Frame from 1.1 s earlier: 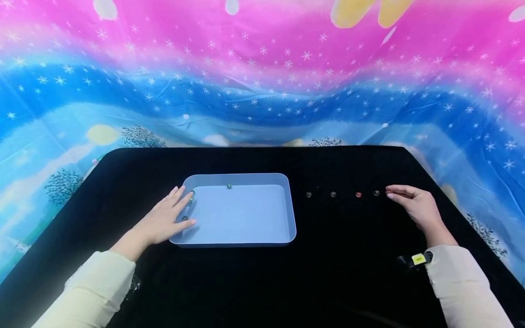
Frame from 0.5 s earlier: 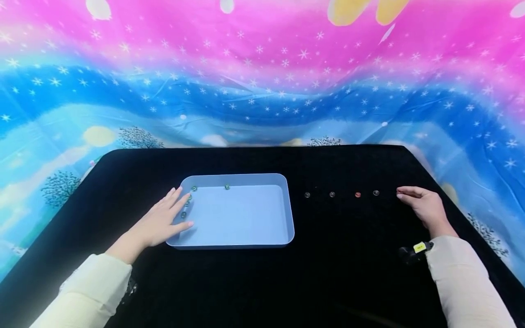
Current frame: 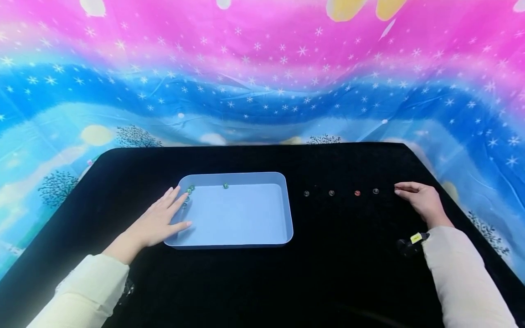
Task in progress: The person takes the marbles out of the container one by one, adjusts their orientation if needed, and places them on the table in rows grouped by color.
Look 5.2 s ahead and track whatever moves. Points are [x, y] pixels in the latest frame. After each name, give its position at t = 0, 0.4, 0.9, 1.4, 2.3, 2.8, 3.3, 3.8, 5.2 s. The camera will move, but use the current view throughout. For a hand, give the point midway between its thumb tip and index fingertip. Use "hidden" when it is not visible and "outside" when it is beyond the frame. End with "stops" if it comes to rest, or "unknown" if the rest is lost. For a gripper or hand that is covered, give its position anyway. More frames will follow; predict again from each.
right hand: [400, 189] [399, 188] [399, 190] [401, 190] [399, 190] [357, 186] [323, 185] [294, 180] [230, 172]

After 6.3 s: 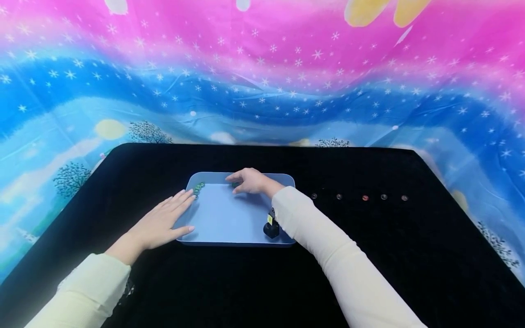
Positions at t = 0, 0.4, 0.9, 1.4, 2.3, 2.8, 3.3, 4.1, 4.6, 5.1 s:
green glass marble: [235, 185] [236, 185] [234, 185] [238, 185] [234, 180] [250, 189] [268, 199] [297, 205] [316, 214] [318, 222]
right hand: [231, 186] [232, 188] [237, 186] [237, 185] [235, 180] [251, 188] [269, 198] [300, 204] [319, 213] [321, 223]

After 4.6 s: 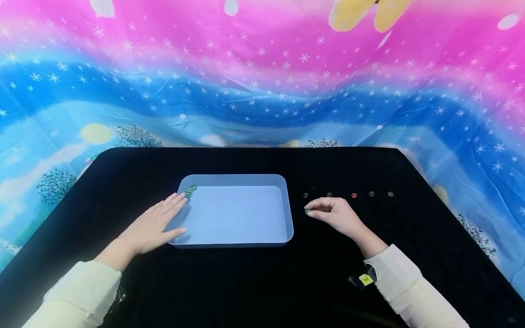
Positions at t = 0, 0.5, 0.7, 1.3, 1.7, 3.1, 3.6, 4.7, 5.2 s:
green glass marble: [307, 211] [310, 220] stops
right hand: [310, 211] [312, 220] [313, 222] [312, 223] [313, 222] [281, 199] [260, 189] [222, 180] [215, 183]

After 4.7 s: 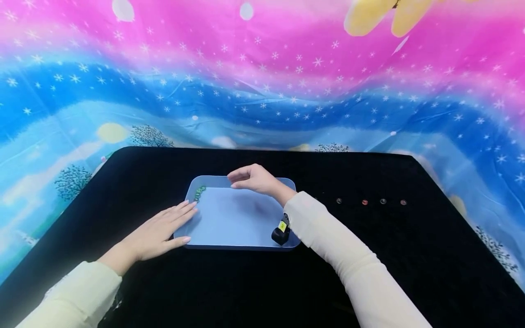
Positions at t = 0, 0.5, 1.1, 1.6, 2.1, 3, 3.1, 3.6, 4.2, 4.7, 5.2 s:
dark green glass marble: hidden hidden hidden hidden hidden [205, 189] [206, 189] [209, 190] [216, 182] [216, 176] [225, 184]
right hand: [232, 182] [224, 185] [217, 185] [208, 188] [203, 189] [205, 189] [206, 189] [209, 190] [216, 183] [217, 179] [226, 185]

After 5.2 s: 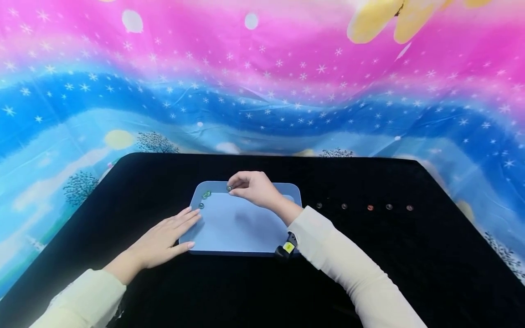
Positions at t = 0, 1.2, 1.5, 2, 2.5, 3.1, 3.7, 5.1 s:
dark green glass marble: [230, 189] [281, 204] [295, 206] [321, 213] [337, 222] [348, 231] [350, 233] [350, 235]
right hand: [231, 190] [283, 206] [298, 207] [326, 214] [342, 223] [351, 233] stops

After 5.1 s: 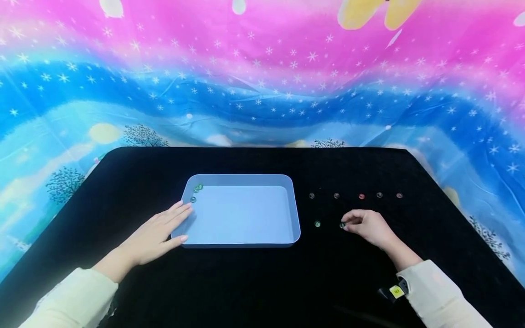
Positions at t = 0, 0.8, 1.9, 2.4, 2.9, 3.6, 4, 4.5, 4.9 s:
right hand: [346, 225] [331, 218] [283, 197] [259, 183] [232, 177] [206, 182] [201, 185] [197, 186] [197, 188]

